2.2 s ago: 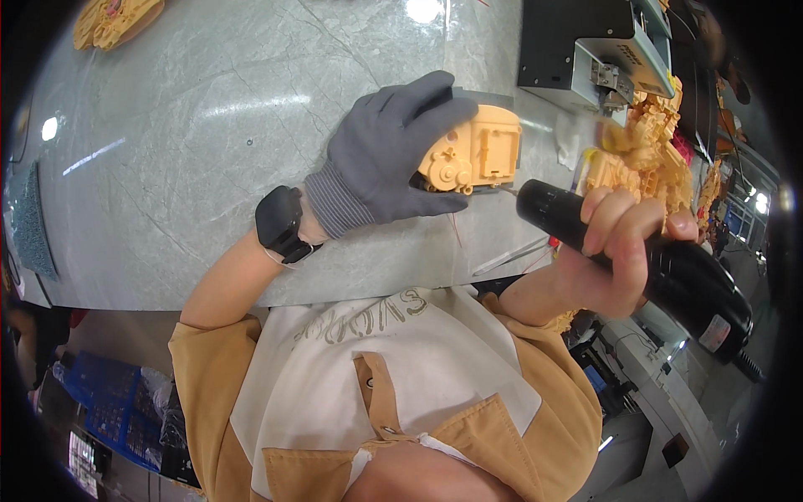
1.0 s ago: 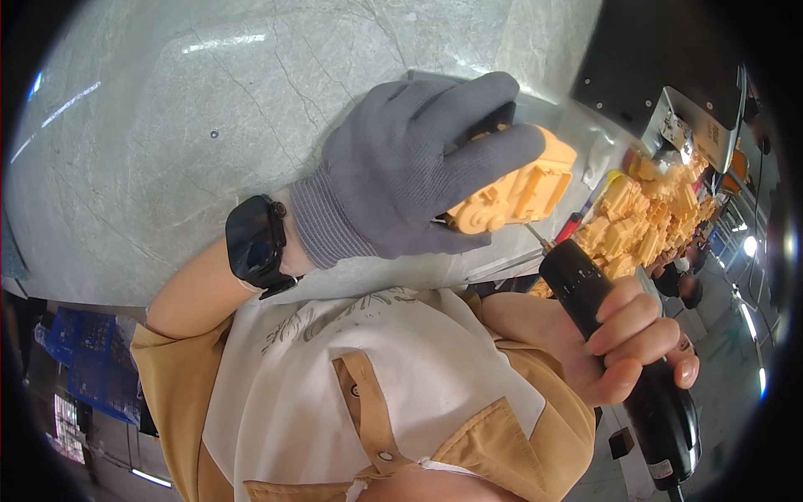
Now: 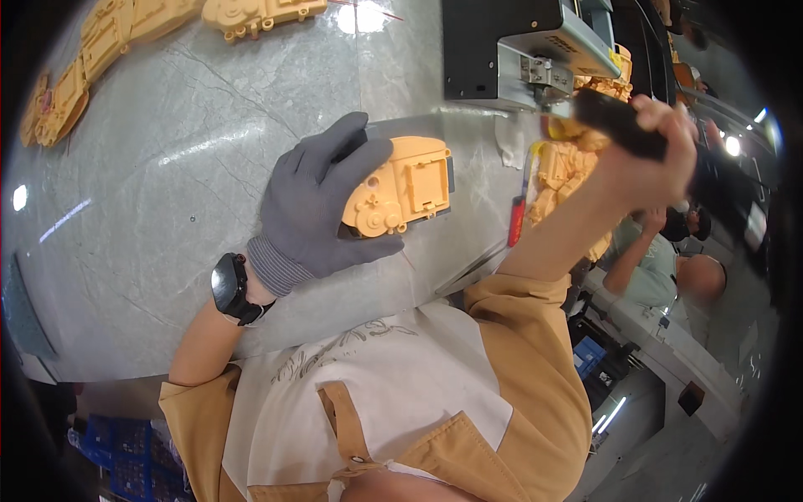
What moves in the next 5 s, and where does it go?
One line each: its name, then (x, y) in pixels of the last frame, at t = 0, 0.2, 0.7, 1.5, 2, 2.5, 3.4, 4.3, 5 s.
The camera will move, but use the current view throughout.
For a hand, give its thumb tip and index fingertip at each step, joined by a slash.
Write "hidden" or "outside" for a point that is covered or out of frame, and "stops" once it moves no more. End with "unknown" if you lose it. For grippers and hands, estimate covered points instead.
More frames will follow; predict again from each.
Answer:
black electric screwdriver: (678, 157) (662, 177) (529, 365) (456, 375) (683, 170) (582, 344) (580, 203) (614, 231) (583, 258)
orange plastic gearbox housing: (398, 184) (394, 183) (394, 187) (397, 190) (396, 179) (397, 180) (392, 186) (386, 183) (172, 411)
left hand: (384, 231)/(376, 142) (392, 235)/(381, 140) (401, 235)/(397, 143) (391, 220)/(398, 145) (384, 223)/(382, 137) (386, 227)/(387, 139) (388, 222)/(383, 131) (398, 226)/(370, 111) (169, 425)/(164, 406)
right hand: (667, 115)/(695, 112) (647, 145)/(683, 133) (518, 363)/(614, 345) (406, 344)/(495, 324) (673, 128)/(706, 128) (571, 336)/(661, 305) (514, 141)/(612, 56) (597, 230)/(658, 193) (585, 251)/(610, 212)

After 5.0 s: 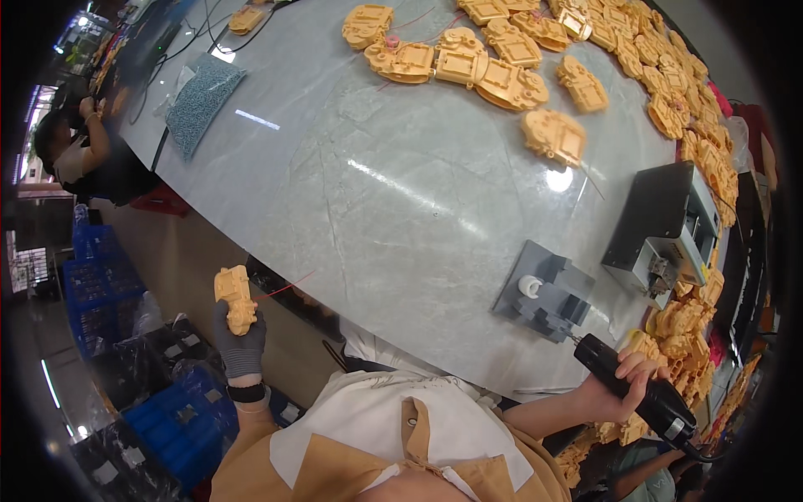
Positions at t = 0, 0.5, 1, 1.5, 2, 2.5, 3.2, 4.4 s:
black electric screwdriver: (637, 389) (631, 410) (622, 435) (618, 436) (618, 427) (589, 490) (604, 491) (715, 312)
orange plastic gearbox housing: (366, 25) (364, 23) (548, 273) (539, 326) (559, 294) (562, 303) (562, 303) (537, 290)
left hand: (221, 301)/(233, 290) (389, 17)/outside (514, 274)/(587, 236) (523, 331)/(582, 305) (538, 317)/(593, 288) (576, 354)/(627, 301) (610, 316)/(628, 279) (553, 290)/(573, 244)
right hand: (641, 381)/(665, 363) (631, 400)/(660, 385) (628, 424)/(649, 414) (621, 422)/(644, 412) (619, 413)/(642, 401) outside outside (723, 282)/(733, 286)

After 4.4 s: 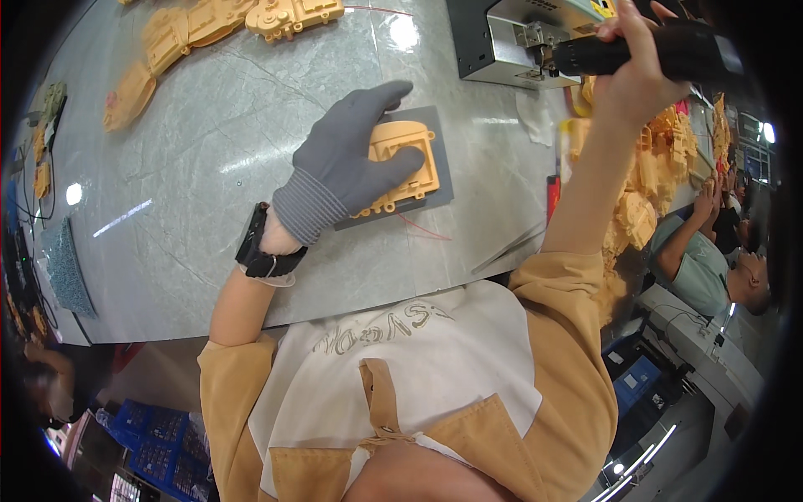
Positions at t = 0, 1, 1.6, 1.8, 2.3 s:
black electric screwdriver: (652, 53) (583, 206) (579, 189) (571, 189) (530, 215)
orange plastic gearbox housing: (391, 167) (406, 162) (406, 161) (408, 161) (415, 163)
left hand: (410, 153)/(396, 87) (426, 159)/(421, 107) (427, 159)/(423, 106) (426, 157)/(422, 104) (426, 164)/(422, 108)
right hand: (636, 10)/(655, 11) (555, 188)/(599, 95) (546, 165)/(586, 78) (527, 165)/(581, 88) (480, 195)/(543, 133)

